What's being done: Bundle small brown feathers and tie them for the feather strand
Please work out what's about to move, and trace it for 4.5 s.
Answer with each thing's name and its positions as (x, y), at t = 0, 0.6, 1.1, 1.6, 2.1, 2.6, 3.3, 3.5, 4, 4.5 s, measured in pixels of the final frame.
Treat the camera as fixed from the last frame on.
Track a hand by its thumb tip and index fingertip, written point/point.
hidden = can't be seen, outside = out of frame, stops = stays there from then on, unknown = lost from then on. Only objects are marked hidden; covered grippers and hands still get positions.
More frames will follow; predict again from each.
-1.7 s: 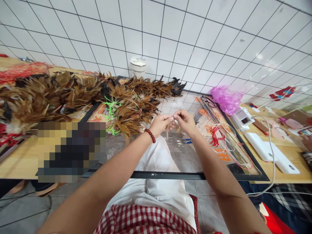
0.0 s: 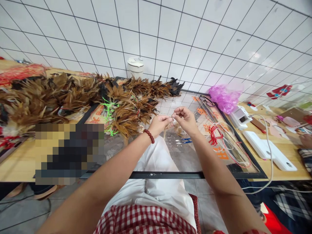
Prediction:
blue thread snips: (184, 140) (184, 140) (184, 140) (184, 140) (184, 140) (184, 140) (184, 140) (184, 140) (184, 140) (188, 126)
left hand: (174, 119)/(173, 121) (168, 114)/(167, 117) (170, 115)/(171, 117) (172, 118)/(172, 120) (175, 119)/(173, 120) (175, 121)/(174, 125) (172, 118)/(171, 120) (173, 119)/(172, 122) (172, 117)/(171, 120) (169, 116)/(168, 118)
right hand: (174, 116)/(175, 112) (177, 120)/(179, 123) (170, 122)/(170, 122) (177, 114)/(178, 116) (172, 117)/(173, 118) (173, 118)/(172, 118) (172, 116)/(169, 114) (171, 117)/(171, 117) (181, 122)/(182, 124) (191, 129)/(188, 128)

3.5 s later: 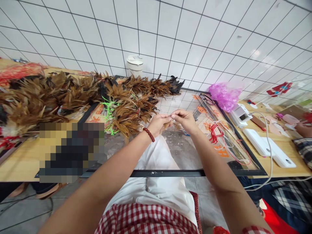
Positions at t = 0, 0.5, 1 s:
blue thread snips: (189, 134) (189, 134) (188, 125)
left hand: (174, 118)/(173, 120) (172, 116)/(171, 118) (169, 114)/(168, 116)
right hand: (172, 115)/(171, 116) (182, 120)/(182, 122) (191, 127)/(189, 126)

